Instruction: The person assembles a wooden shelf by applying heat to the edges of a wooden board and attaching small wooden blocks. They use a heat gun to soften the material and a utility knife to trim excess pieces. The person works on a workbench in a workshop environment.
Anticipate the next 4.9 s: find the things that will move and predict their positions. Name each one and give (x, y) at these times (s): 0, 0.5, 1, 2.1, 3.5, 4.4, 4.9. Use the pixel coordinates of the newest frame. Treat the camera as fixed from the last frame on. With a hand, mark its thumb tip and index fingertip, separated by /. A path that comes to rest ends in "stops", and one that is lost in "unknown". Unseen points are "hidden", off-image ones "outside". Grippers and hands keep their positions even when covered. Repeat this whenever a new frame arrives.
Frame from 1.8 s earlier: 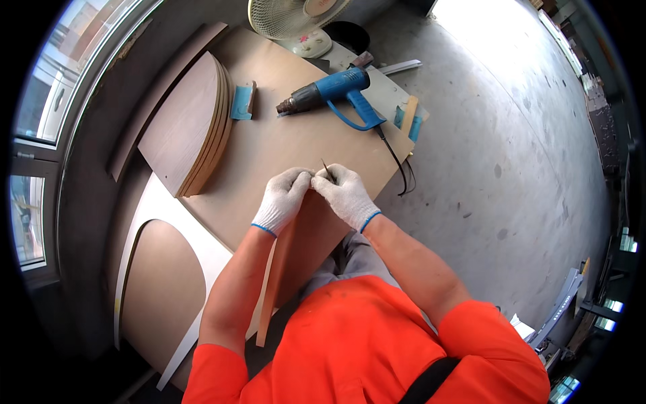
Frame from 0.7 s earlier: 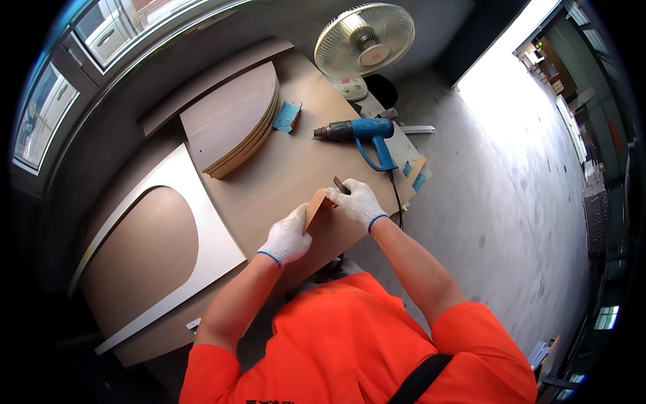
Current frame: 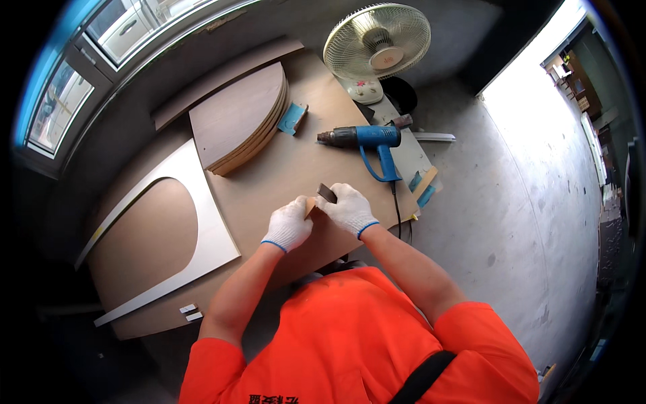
wooden board with end block: (306, 220) (280, 258) (284, 250) (283, 251) (284, 258) stops
flat metal trimming blade: (329, 195) (324, 225) (323, 220) (324, 218) stops
left hand: (308, 220)/(303, 206) (323, 208)/(331, 208) (324, 208)/(333, 207) (320, 209)/(331, 209) (312, 203)/(324, 201) stops
right hand: (320, 196)/(333, 198) (315, 226)/(316, 235) (319, 220)/(319, 220) (321, 217)/(315, 221) (311, 218)/(315, 214) (314, 217)/(314, 216) (318, 217)/(315, 215)

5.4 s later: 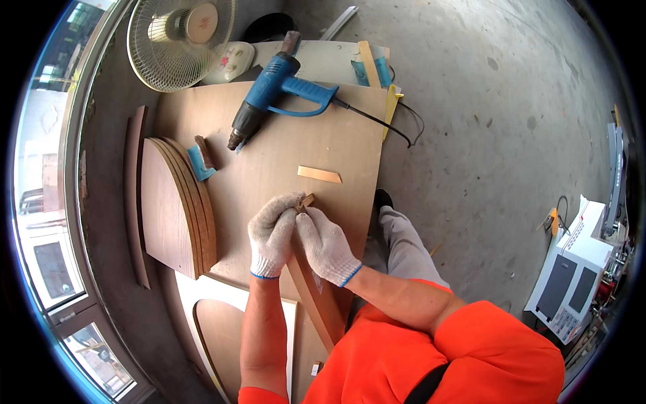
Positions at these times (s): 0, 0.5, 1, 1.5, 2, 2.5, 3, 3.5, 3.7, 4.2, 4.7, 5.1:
wooden board with end block: (317, 288) (318, 285) (315, 279) (321, 279) (310, 252) (330, 270) (323, 237) (257, 240) (246, 257) (282, 255) (326, 242) (315, 264)
flat metal trimming blade: (304, 210) (303, 200) (312, 168) (308, 183) (302, 202) (309, 204) (382, 152) (360, 188) (349, 224) (322, 184) (339, 171) (349, 189)
long edge-banding offcut: (319, 175) (319, 175) (304, 171) hidden hidden hidden hidden hidden hidden hidden hidden hidden
left hand: (289, 214)/(298, 199) (287, 213)/(296, 197) (288, 210)/(292, 192) (314, 236)/(289, 220) (305, 235)/(291, 233) (350, 317)/(342, 332) (272, 241)/(250, 242) (261, 271)/(265, 259) (235, 288)/(242, 269) (253, 277)/(262, 275) (299, 238)/(306, 236) (328, 248)/(320, 243)
right hand: (301, 217)/(300, 215) (297, 208)/(297, 215) (319, 177)/(327, 169) (410, 201)/(414, 198) (313, 217)/(307, 201) (324, 206)/(313, 196) (379, 164)/(378, 157) (356, 197)/(356, 188) (352, 240)/(353, 224) (314, 184)/(319, 184) (322, 170)/(331, 170) (311, 165)/(327, 171)

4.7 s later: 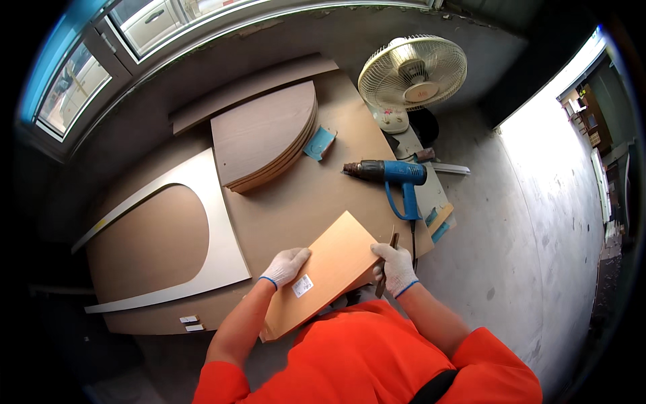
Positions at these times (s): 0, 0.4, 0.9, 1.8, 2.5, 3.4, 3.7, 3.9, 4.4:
wooden board with end block: (321, 273) (303, 275) (291, 274) (304, 266) (302, 268) (303, 266) (299, 269) (294, 270) (291, 270)
flat metal trimming blade: (389, 258) (377, 268) (343, 201) (361, 246) (356, 243) (362, 232) (377, 236) stops
blue heat gun: (394, 172) (394, 172) (394, 172) (394, 172) (394, 172) (394, 172) (390, 173) (390, 171) (443, 197)
left hand: (308, 251)/(306, 254) (321, 277)/(320, 270) (339, 249)/(325, 245) (349, 242)/(349, 226) (361, 244)/(349, 228) (358, 238)/(352, 226) (360, 238)/(353, 226) (358, 236)/(350, 223) (363, 236)/(353, 219)
right hand: (375, 245)/(375, 249) (371, 235)/(370, 246) (338, 203)/(345, 202) (351, 246)/(354, 247) (348, 246)/(346, 241) (358, 240)/(369, 225) (395, 206)/(413, 196) (402, 201)/(414, 190) (465, 218)/(474, 203)

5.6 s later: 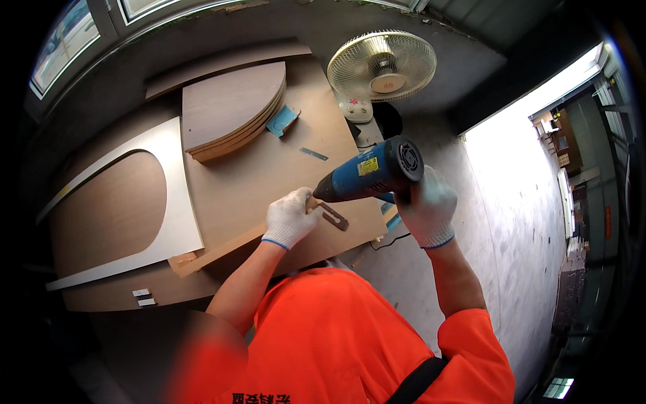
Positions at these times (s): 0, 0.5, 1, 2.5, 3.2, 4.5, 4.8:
blue heat gun: (368, 172) (372, 170) (370, 158) (368, 156) (367, 156) (371, 138) (343, 158)
left hand: (319, 208)/(312, 195) (321, 209)/(311, 196) (314, 211)/(301, 187) (315, 214)/(300, 187) (290, 191)/(288, 180) (294, 192)/(293, 186) (304, 198)/(298, 197)
right hand: (406, 186)/(409, 176) (407, 185)/(410, 173) (401, 165)/(403, 152) (391, 157)/(402, 151) (391, 158)/(398, 149) (377, 158)/(382, 154) (348, 180)/(354, 181)

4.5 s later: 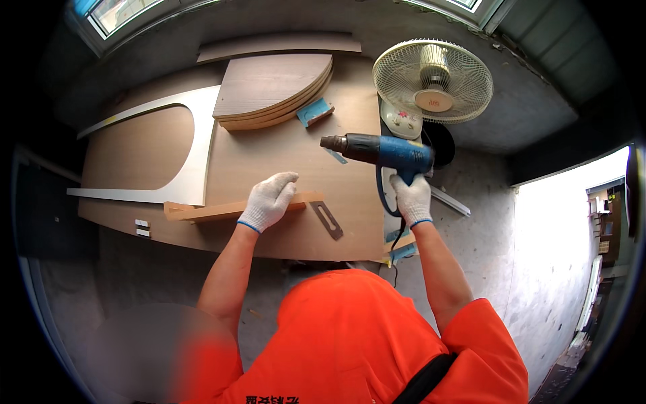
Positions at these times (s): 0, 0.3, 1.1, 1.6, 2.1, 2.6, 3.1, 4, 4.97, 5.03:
wooden board with end block: (237, 210) (236, 210) (237, 211) (236, 210) (235, 207) (228, 217) (233, 221) (230, 224) stops
flat metal trimming blade: (326, 218) (326, 218) (324, 205) (301, 210) (308, 165) (269, 174) (275, 179) (274, 185) (267, 189) (268, 187)
blue heat gun: (389, 153) (361, 167) (359, 158) stops
left hand: (289, 184)/(294, 178) (299, 193)/(297, 190) (304, 200)/(292, 193) (297, 190)/(298, 192) (282, 183)/(285, 175) (267, 221)/(248, 211) (266, 220)/(259, 214) (244, 230)/(232, 221) (252, 228)/(240, 218) (251, 229)/(238, 218)
right hand: (392, 177)/(401, 174) (361, 191)/(371, 194) (322, 214)/(329, 212) (300, 216)/(299, 223) (303, 181)/(314, 174) (286, 185)/(289, 177) (292, 186)/(300, 183) (300, 195)/(296, 185) (293, 194)/(291, 187) (293, 194)/(290, 187)

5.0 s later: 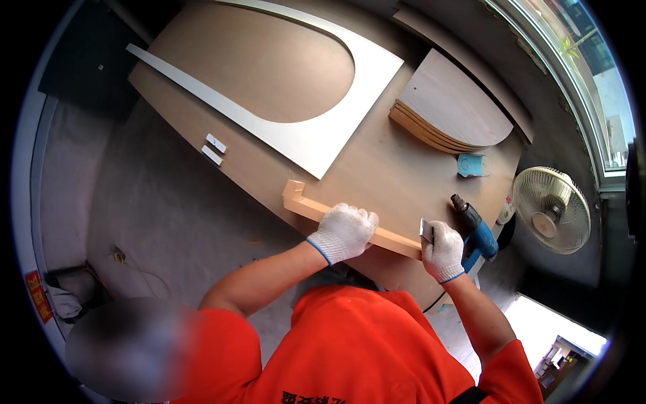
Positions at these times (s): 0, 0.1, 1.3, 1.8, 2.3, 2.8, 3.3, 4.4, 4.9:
wooden board with end block: (348, 225) (349, 226) (385, 238) (388, 243) (386, 241) (383, 240) (384, 245) (357, 227) (349, 242)
flat metal trimming blade: (427, 231) (430, 232) (408, 262) (413, 260) (412, 257) (413, 253) (414, 253) (433, 270) (413, 289)
short edge-banding offcut: hidden hidden hidden hidden hidden (426, 256) (421, 243) hidden (426, 250)
left hand: (368, 240)/(364, 224) (366, 241)/(362, 224) (429, 256)/(435, 247) (427, 257)/(436, 248) (427, 257)/(436, 249) (428, 258)/(437, 250) (424, 261)/(437, 260) (270, 203)/(264, 193) (325, 260)/(327, 244)
right hand: (426, 235)/(430, 229) (427, 236)/(430, 229) (407, 261)/(405, 261) (412, 259)/(414, 255) (413, 255)/(410, 254) (413, 254)/(406, 253) (413, 255)/(408, 253) (435, 252)/(431, 248) (409, 282)/(416, 270)

